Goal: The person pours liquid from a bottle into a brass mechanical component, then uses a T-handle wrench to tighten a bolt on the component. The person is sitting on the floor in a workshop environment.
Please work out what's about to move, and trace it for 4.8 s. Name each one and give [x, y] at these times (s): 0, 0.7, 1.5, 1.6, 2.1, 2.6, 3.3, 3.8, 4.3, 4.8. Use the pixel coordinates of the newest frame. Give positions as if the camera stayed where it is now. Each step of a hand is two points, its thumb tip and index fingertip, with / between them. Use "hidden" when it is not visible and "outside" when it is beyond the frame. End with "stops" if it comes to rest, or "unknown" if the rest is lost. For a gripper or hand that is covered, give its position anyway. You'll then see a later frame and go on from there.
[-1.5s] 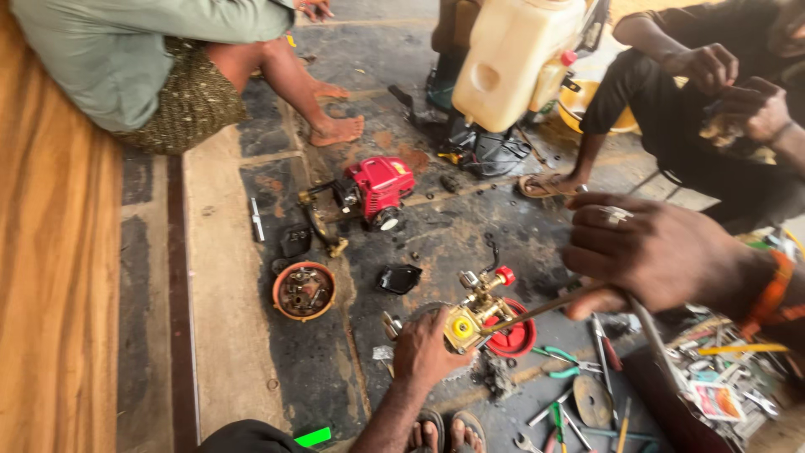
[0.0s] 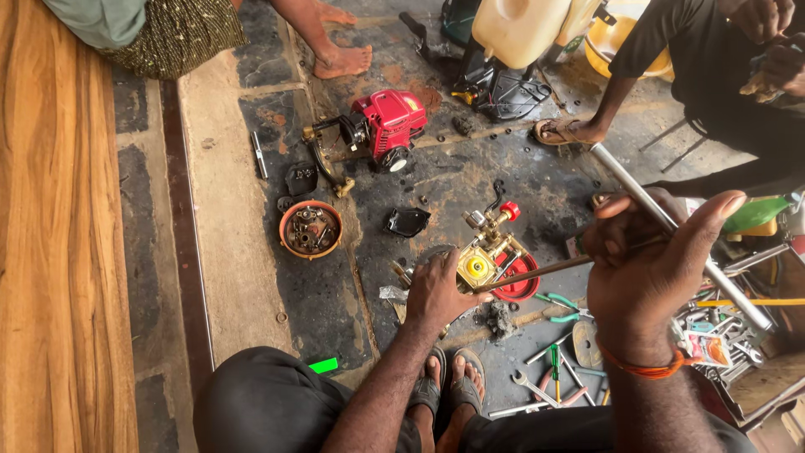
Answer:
T-handle wrench: [581, 260] [541, 271] [541, 225] [532, 221] [539, 222] [505, 222] [546, 201] [566, 190] [560, 185] [540, 183]
right hand: [740, 212]/[615, 229] [545, 312]/[574, 268] [686, 158]/[574, 204] [675, 150]/[567, 199] [677, 170]/[588, 194] [507, 215]/[537, 189] [657, 132]/[545, 173] [702, 119]/[600, 166] [695, 112]/[603, 153] [539, 167]/[558, 147]

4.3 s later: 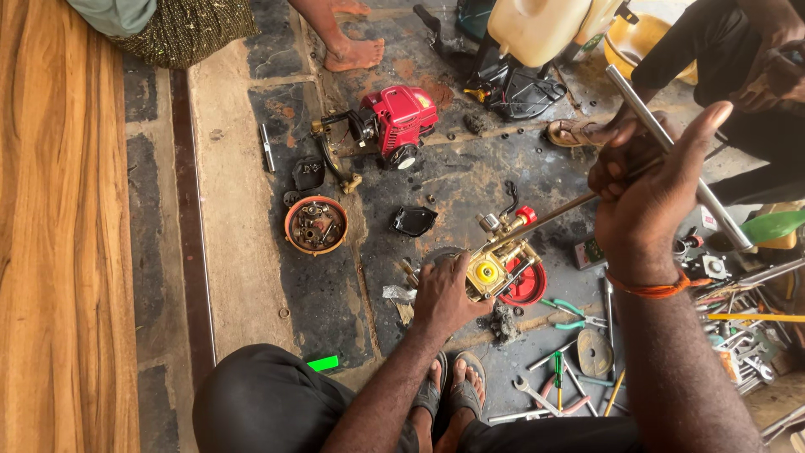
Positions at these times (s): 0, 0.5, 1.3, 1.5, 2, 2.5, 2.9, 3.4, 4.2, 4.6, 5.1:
T-handle wrench: [585, 199] [567, 197] [681, 236] outside [589, 340] [555, 388] [550, 384] stops
brass pump assembly: [489, 268] [489, 270] [484, 265] [482, 264] [453, 267] [451, 270] [444, 280] [456, 271] [454, 281] stops
left hand: [491, 303]/[463, 250] [491, 301]/[464, 252] [486, 297]/[465, 251] [487, 298]/[463, 251] [456, 316]/[455, 260] [440, 308]/[457, 277] [439, 324]/[450, 291] [449, 324]/[457, 282] [469, 330]/[480, 337] [426, 284]/[384, 263] [397, 295]/[362, 276]
right hand: [730, 124]/[629, 163] [563, 179]/[583, 157] outside/[790, 172] outside/[788, 292] [580, 337]/[587, 338] [551, 349]/[559, 353] [550, 354]/[552, 352] [508, 330]/[511, 317] [476, 359]/[473, 327] [469, 318]/[459, 299] [526, 322]/[519, 299]

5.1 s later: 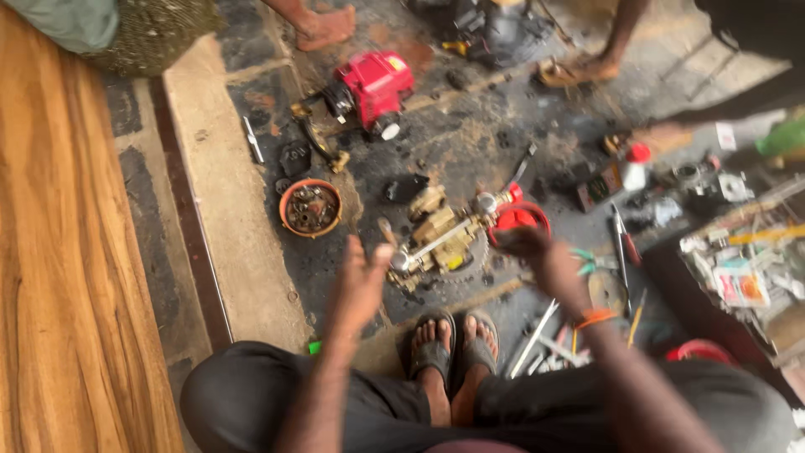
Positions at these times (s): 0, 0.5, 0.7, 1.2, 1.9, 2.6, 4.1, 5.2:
brass pump assembly: [440, 235] [440, 235] [440, 235] [440, 235] [453, 235] [468, 242] [477, 231] [475, 236]
left hand: [381, 255]/[351, 242] [271, 362]/[304, 340] [294, 382]/[321, 360] [289, 352]/[310, 338] [448, 183]/[441, 178] [455, 233]/[432, 233] [453, 215]/[429, 227] [446, 216]/[426, 228]
right hand: [515, 265]/[507, 245] [705, 297]/[697, 282] [710, 301]/[703, 285] [760, 341]/[757, 320] [449, 293]/[475, 252] [493, 302]/[487, 267] [483, 279]/[471, 288] [479, 270]/[464, 285]

